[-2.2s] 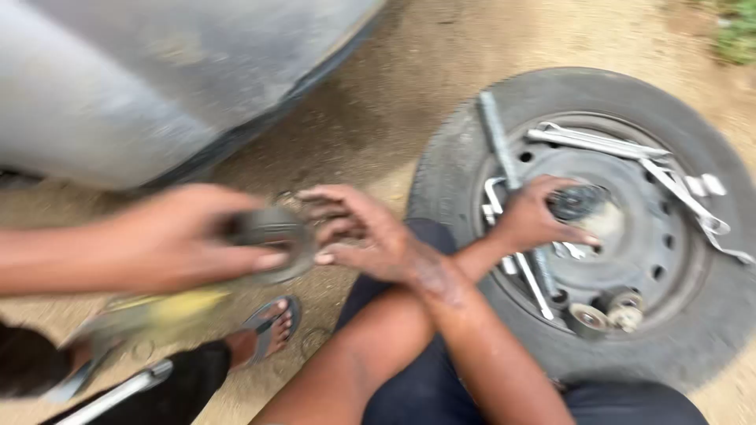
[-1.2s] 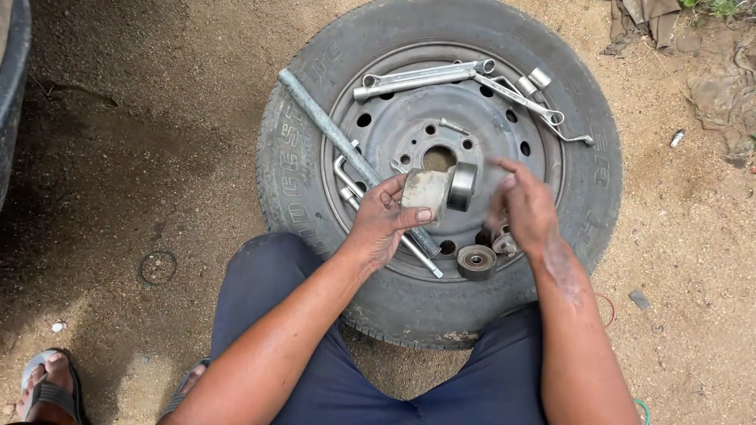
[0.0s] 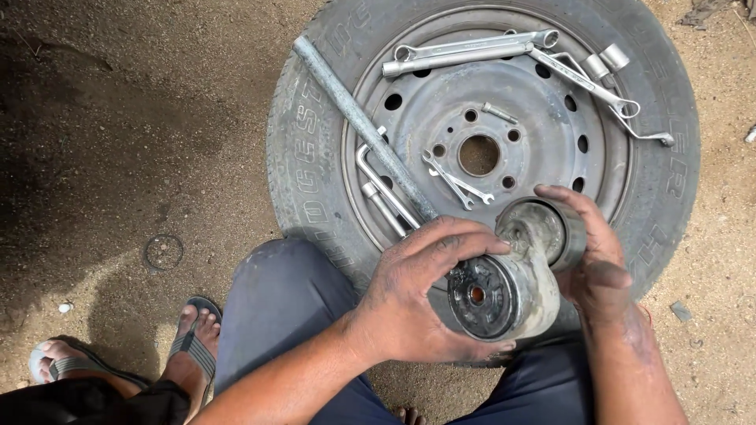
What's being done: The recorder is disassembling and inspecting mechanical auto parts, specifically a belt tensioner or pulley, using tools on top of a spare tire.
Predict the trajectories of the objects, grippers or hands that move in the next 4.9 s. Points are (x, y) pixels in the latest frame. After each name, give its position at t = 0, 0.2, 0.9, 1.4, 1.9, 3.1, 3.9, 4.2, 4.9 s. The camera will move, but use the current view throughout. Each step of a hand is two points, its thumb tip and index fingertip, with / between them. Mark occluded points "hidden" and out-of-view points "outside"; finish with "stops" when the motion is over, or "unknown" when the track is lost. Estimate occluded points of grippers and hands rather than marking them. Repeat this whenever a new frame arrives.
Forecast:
belt tensioner with black pulley: (517, 272) (505, 263) (500, 254) (503, 252) (523, 210) (482, 196) (475, 169) (481, 179) (534, 231)
left hand: (505, 352)/(499, 254) (497, 335)/(497, 241) (494, 322)/(472, 198) (490, 318)/(488, 210) (484, 269)/(480, 191) (458, 164)/(486, 198) (434, 151)/(474, 174) (469, 180)/(483, 174) (526, 319)/(501, 201)
right hand: (623, 278)/(544, 193) (521, 258)/(513, 213) (565, 219)/(518, 177) (562, 231)/(535, 184) (591, 215)/(575, 158) (509, 206)/(510, 184) (516, 216)/(543, 157) (546, 220)/(526, 154) (599, 229)/(548, 180)

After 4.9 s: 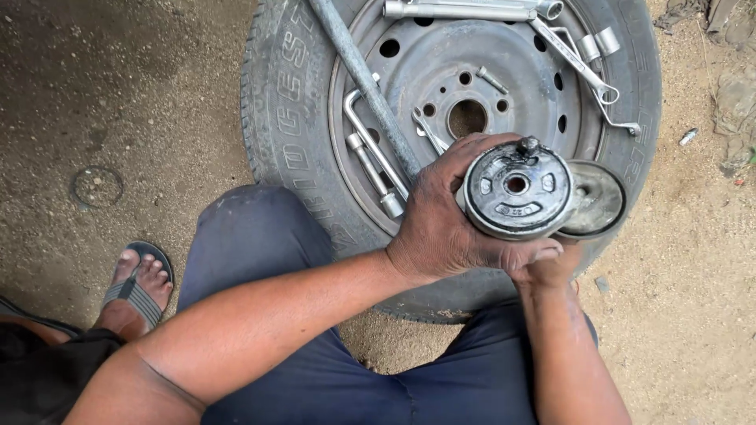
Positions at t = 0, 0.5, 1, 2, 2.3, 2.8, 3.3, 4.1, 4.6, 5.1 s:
belt tensioner with black pulley: (540, 192) (570, 220) (551, 175) (562, 173) (562, 172) (509, 192) (488, 224) (484, 218) (523, 239) (523, 239)
large steel idler pulley: (509, 218) (509, 218) (509, 218) (509, 218) (509, 218) (509, 218) (508, 213) (522, 225) (557, 208) (532, 193)
bolt with wide washer: (515, 234) (515, 234) (515, 234) (515, 234) (515, 234) (515, 234) (517, 231) (531, 243) (576, 214) (551, 199)
left hand: (543, 267)/(523, 158) (544, 300)/(526, 190) (542, 239)/(527, 151) (546, 241)/(520, 140) (527, 252)/(503, 141) (522, 209)/(506, 172) (498, 245)/(477, 209) (483, 226)/(475, 168) (563, 234)/(534, 191) (540, 176)/(553, 178)
right hand: (592, 196)/(545, 151) (626, 237)/(590, 165) (622, 217)/(578, 170) (656, 223)/(611, 172) (607, 209)/(587, 194) (521, 234)/(532, 213) (511, 247)/(537, 196) (523, 257)/(540, 221) (560, 240)/(602, 230) (540, 220)/(587, 207)

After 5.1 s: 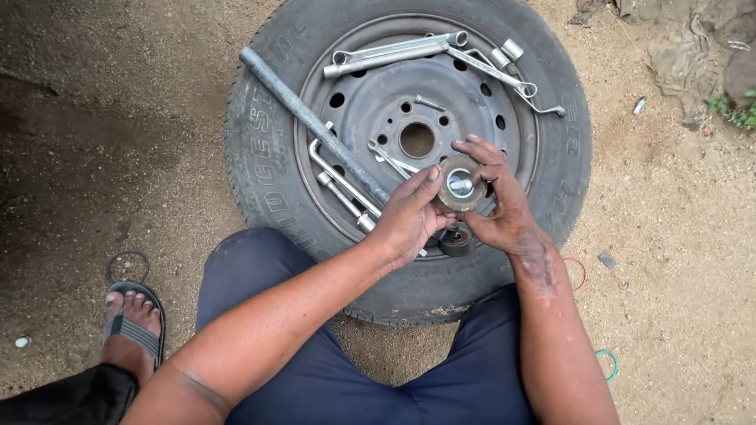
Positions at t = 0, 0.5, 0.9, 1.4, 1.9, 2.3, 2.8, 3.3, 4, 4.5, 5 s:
large steel idler pulley: (459, 184) (462, 186) (485, 186) (487, 192) (478, 186) (472, 187) (566, 157) (583, 155) (596, 170) (518, 173) (520, 165)
bolt with wide washer: (461, 184) (473, 191) (465, 190) (475, 195) (487, 188) (471, 187) (432, 180) (464, 149) (469, 156) stops
left hand: (430, 169)/(458, 167) (436, 168)/(456, 160) (462, 198)/(470, 171) (463, 200)/(466, 178) (451, 186)/(462, 160) (436, 178)/(462, 161) (434, 173)/(440, 150) (466, 138)/(468, 127) (506, 135)/(506, 124) (482, 156)/(515, 169) (502, 195)/(514, 162)
right hand: (452, 203)/(474, 182) (465, 210)/(470, 157) (467, 225)/(494, 157) (463, 221)/(500, 158) (484, 218)/(503, 144) (451, 235)/(503, 144) (567, 193)/(609, 124) (600, 179)/(621, 128) (613, 201)/(615, 128) (504, 198)/(530, 154) (508, 207)/(537, 133)

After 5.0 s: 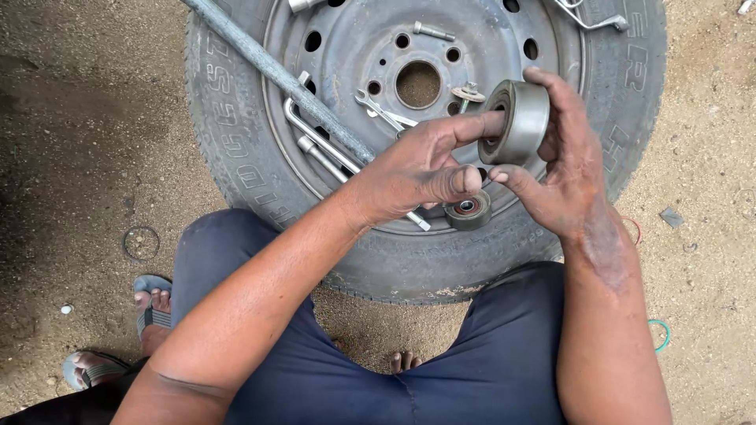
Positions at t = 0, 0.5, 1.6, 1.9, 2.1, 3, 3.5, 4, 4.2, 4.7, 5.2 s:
large steel idler pulley: (514, 123) (525, 121) (521, 119) (527, 123) (524, 124) (548, 137) (544, 135) (551, 136) (568, 190) (541, 139) (553, 140)
left hand: (466, 179)/(513, 116) (426, 134)/(522, 118) (491, 206)/(511, 117) (498, 197)/(524, 120) (506, 215)/(523, 123) (529, 277)/(543, 131) (511, 228)/(540, 125) (502, 204)/(550, 128) (547, 252)/(589, 151) (508, 198)/(556, 151) (501, 188)/(554, 126)
right hand: (494, 182)/(549, 71) (554, 150)/(536, 115) (515, 167)/(538, 86) (503, 170)/(559, 84) (505, 169)/(539, 86) (619, 169)/(566, 84) (520, 144)/(584, 95) (553, 198)/(585, 106) (551, 163)/(564, 101) (519, 167)/(567, 97) (598, 156)/(567, 143)

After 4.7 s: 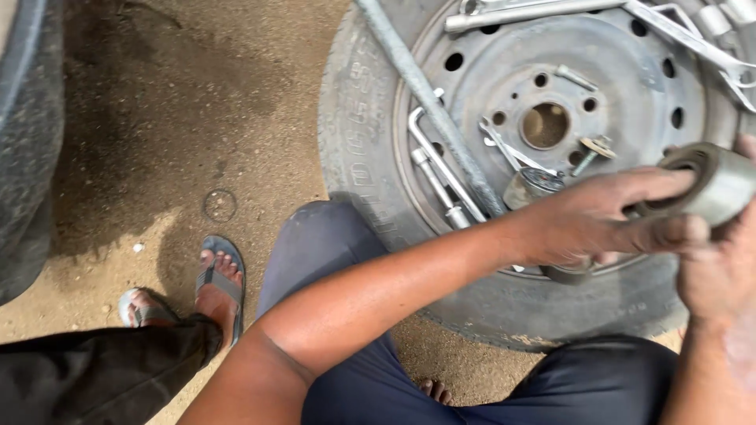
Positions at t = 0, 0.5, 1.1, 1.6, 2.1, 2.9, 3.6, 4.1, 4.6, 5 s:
belt tensioner with black pulley: (534, 189) (534, 189) (534, 189) (534, 189) (534, 189) (534, 189) (534, 189) (534, 189) (534, 189) (583, 213)
large steel idler pulley: (699, 189) (738, 194) outside outside outside outside outside outside (727, 207) (692, 189)
left hand: (671, 237)/(703, 206) (687, 225)/(715, 180) (693, 206)/(713, 154) (699, 175)/(712, 174) (673, 161)/(729, 189) (691, 216)/(715, 185) (663, 140)/(712, 157) (722, 202)/(696, 179) (579, 208)/(543, 111) (567, 208)/(536, 119)
right hand: (659, 211)/(733, 154) (750, 223)/(704, 201) (750, 210)/outside (730, 212)/(753, 186) (719, 216)/(735, 207) (736, 239)/outside (729, 257)/outside (645, 223)/(749, 163) (655, 214)/(723, 179) (624, 196)/(688, 152)

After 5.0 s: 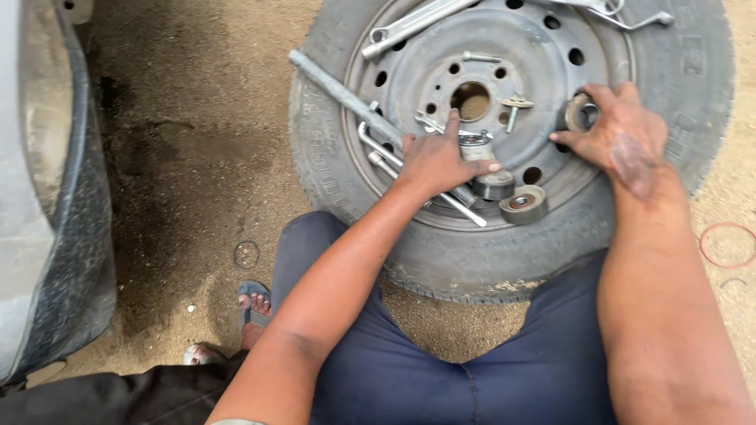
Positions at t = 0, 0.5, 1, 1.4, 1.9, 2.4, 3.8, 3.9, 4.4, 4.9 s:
belt tensioner with black pulley: (483, 164) (517, 159) (593, 98) (463, 103) (450, 106) (457, 96) (434, 120) (432, 124) (467, 130) (431, 140)
large steel idler pulley: (582, 114) (587, 107) (580, 106) (571, 104) (571, 104) (571, 104) (571, 104) (571, 104) hidden hidden
left hand: (499, 170)/(451, 111) (498, 175)/(460, 81) (486, 192)/(468, 99) (475, 206)/(463, 120) (466, 204)/(450, 112) (478, 203)/(421, 109) (454, 172)/(439, 111) (451, 158)/(436, 113) (442, 149)/(461, 152) (452, 138)/(471, 136)
right hand: (554, 144)/(588, 89) (548, 121)/(586, 68) (526, 179)/(523, 125) (501, 181)/(496, 155) (495, 171)/(502, 150) (527, 153)/(512, 152) (480, 199)/(491, 152) (478, 194)/(493, 144) (496, 152)/(524, 109) (487, 158)/(512, 110)

